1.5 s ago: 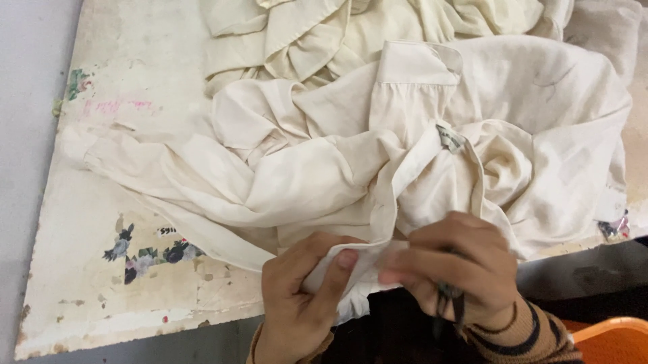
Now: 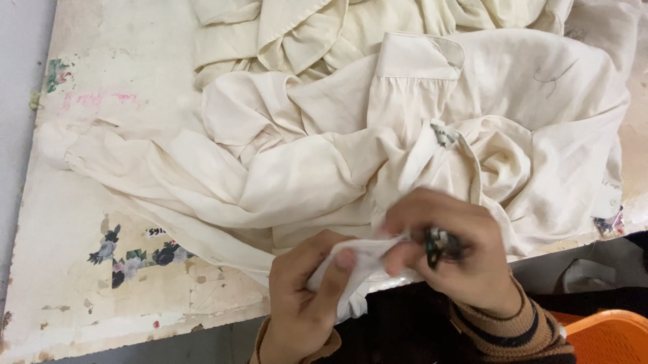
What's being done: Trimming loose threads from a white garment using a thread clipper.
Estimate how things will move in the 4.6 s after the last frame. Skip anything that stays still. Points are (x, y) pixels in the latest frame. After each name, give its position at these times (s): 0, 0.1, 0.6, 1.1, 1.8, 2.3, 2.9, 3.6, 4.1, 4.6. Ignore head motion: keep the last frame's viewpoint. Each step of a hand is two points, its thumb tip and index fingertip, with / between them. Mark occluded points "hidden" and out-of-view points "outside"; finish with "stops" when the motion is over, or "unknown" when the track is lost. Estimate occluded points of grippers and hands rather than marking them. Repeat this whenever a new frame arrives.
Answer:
white embroidered shirt: (370, 172) (368, 170) (362, 163) (366, 169) (366, 168) (360, 168) (357, 168) stops
black and teal thread clipper: (437, 245) (447, 251) (429, 225) (425, 252) (458, 297) (456, 305) (406, 252) (458, 266) (427, 312) (433, 311)
left hand: (361, 263)/(365, 256) (375, 283)/(371, 271) (339, 262)/(347, 272) (348, 292)/(359, 282) (352, 298)/(362, 286) (348, 276)/(358, 280) (347, 277)/(356, 281) (342, 273)/(349, 276) (365, 265)/(347, 259) (361, 275)/(356, 272)
right hand: (395, 265)/(394, 222) (396, 252)/(390, 253) (441, 233)/(420, 205) (436, 237)/(410, 245) (413, 280)/(410, 282) (400, 283)/(413, 267) (424, 241)/(411, 238) (419, 280)/(427, 249) (381, 260)/(391, 264) (377, 288)/(372, 270)

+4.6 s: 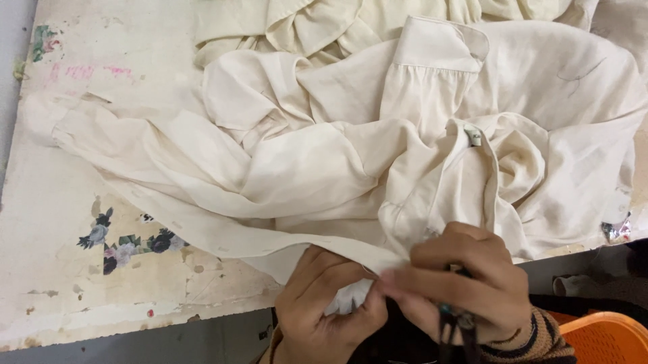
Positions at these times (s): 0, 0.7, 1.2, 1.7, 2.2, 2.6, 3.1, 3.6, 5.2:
black and teal thread clipper: (458, 322) (413, 266) (525, 305) (451, 306) (464, 297) (453, 268) (513, 332) (460, 287) (491, 304)
left hand: (379, 278)/(373, 274) (389, 280)/(375, 277) (376, 280)/(367, 281) (390, 286)/(374, 286) (369, 281)/(348, 289) (375, 289)/(354, 293) (376, 286)/(350, 301) (370, 284)/(343, 298) (371, 258)/(356, 254)
right hand: (396, 293)/(391, 273) (418, 251)/(419, 253) (461, 273)/(451, 268) (400, 266)/(406, 260) (456, 334)/(439, 267) (438, 286)/(431, 259) (444, 300)/(456, 287) (456, 294)/(446, 257) (465, 296)/(493, 292)

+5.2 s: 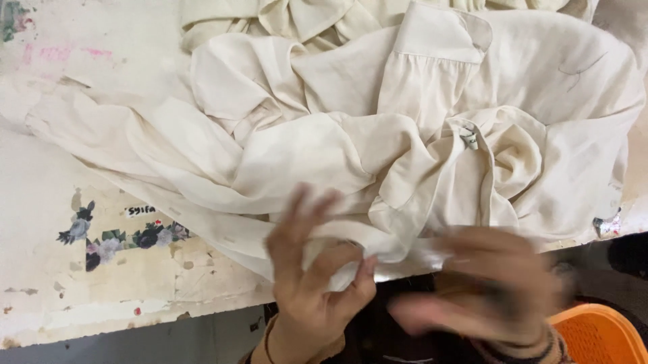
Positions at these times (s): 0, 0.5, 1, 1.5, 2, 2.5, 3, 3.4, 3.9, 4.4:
black and teal thread clipper: (496, 301) (501, 322) (538, 313) (444, 279) (490, 325) (439, 242) (409, 249) (455, 270) (441, 307) (433, 264)
left hand: (373, 255)/(357, 251) (366, 256)/(369, 248) (353, 248)/(359, 241) (379, 262)/(383, 257) (350, 240)/(352, 232) (355, 264)/(355, 258) (380, 268)/(376, 260) (376, 266)/(372, 262) (366, 266)/(367, 265) (363, 266)/(366, 265)
right hand: (469, 293)/(498, 289) (431, 261)/(438, 260) (467, 297)/(450, 292) (410, 244)/(403, 239) (427, 311)/(420, 303) (383, 286)/(394, 225) (408, 241)/(400, 242) (416, 255)/(406, 260) (417, 343)/(409, 280) (412, 257)/(410, 275)

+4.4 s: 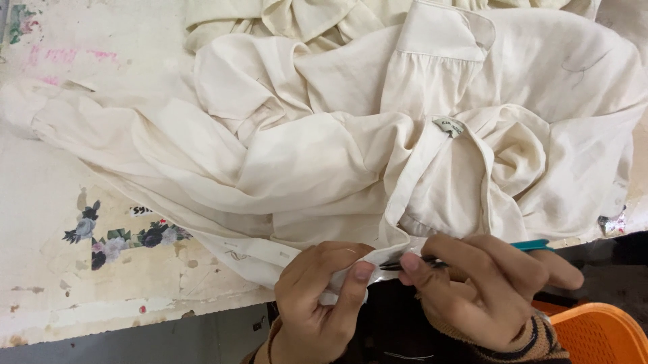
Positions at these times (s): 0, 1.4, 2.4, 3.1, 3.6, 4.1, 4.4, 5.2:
white embroidered shirt: (375, 154) (377, 153) (380, 161) (394, 159) (381, 158) (390, 157) stops
black and teal thread clipper: (435, 262) (428, 282) (549, 195) (472, 233) (558, 203) (440, 312) (458, 323) (468, 299)
left hand: (366, 263)/(369, 262) (346, 243)/(360, 249) (261, 239)/(280, 252) (204, 199)/(204, 169) (363, 207)/(350, 246) (377, 230)/(378, 245) (366, 222)/(358, 254) (362, 227)/(360, 256)
right hand: (415, 255)/(412, 273) (423, 235)/(421, 254) (558, 159)/(549, 177) (438, 220)/(426, 221) (513, 154)/(514, 163) (399, 266)/(404, 251) (400, 283)/(412, 276) (420, 266)/(419, 255)

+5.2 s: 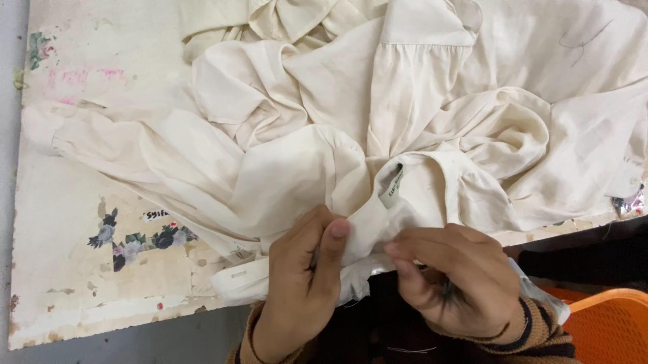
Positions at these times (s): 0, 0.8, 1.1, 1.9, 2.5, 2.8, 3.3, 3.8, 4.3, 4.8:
black and teal thread clipper: (446, 291) (419, 308) (437, 289) (436, 256) (443, 251) (449, 248) (433, 258) (471, 216) (454, 274) (493, 303)
left hand: (339, 225)/(342, 252) (353, 226)/(355, 241) (361, 235)/(362, 247) (347, 230)/(349, 261) (352, 233)/(343, 269) (368, 261)/(350, 257) (317, 281)/(289, 299) (214, 255)/(224, 256) (361, 261)/(360, 284) (327, 222)/(346, 217)
right hand: (399, 260)/(399, 250) (396, 292)/(395, 291) (385, 248)/(395, 241) (432, 302)/(421, 223) (419, 264)/(414, 248) (399, 226)/(401, 216) (414, 201)/(420, 214) (440, 182)/(445, 185) (427, 247)/(443, 239) (437, 253)/(436, 251)

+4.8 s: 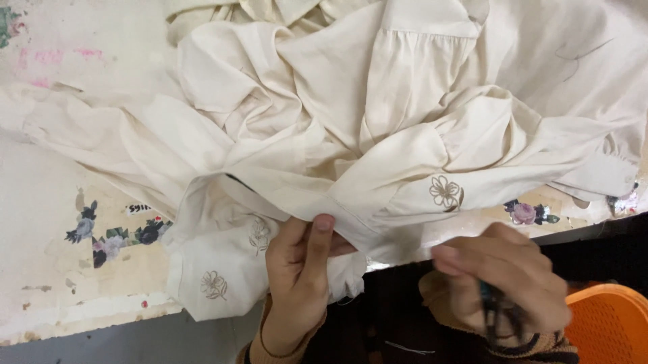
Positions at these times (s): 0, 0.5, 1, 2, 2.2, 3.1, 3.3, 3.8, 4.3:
white embroidered shirt: (360, 152) (363, 152) (361, 153) (365, 154) (365, 153) (387, 155) (388, 155) (389, 165) (365, 155)
black and teal thread clipper: (498, 308) (461, 277) (486, 280) (462, 279) (460, 323) (500, 305) (519, 292) (546, 330) hidden
left hand: (324, 221)/(344, 215) (340, 227)/(355, 224) (333, 221)/(345, 238) (373, 257)/(360, 234) (376, 257)/(357, 244) (395, 248)/(352, 254) (392, 252)/(359, 264) (357, 265)/(349, 235) (377, 278)/(322, 215)
right hand: (440, 256)/(438, 253) (415, 274)/(405, 274) (451, 276)/(438, 275) (441, 291)/(436, 273) (395, 312)/(417, 268) (448, 263)/(452, 251) (473, 265)/(464, 254) (493, 305)/(477, 288) (473, 352)/outside

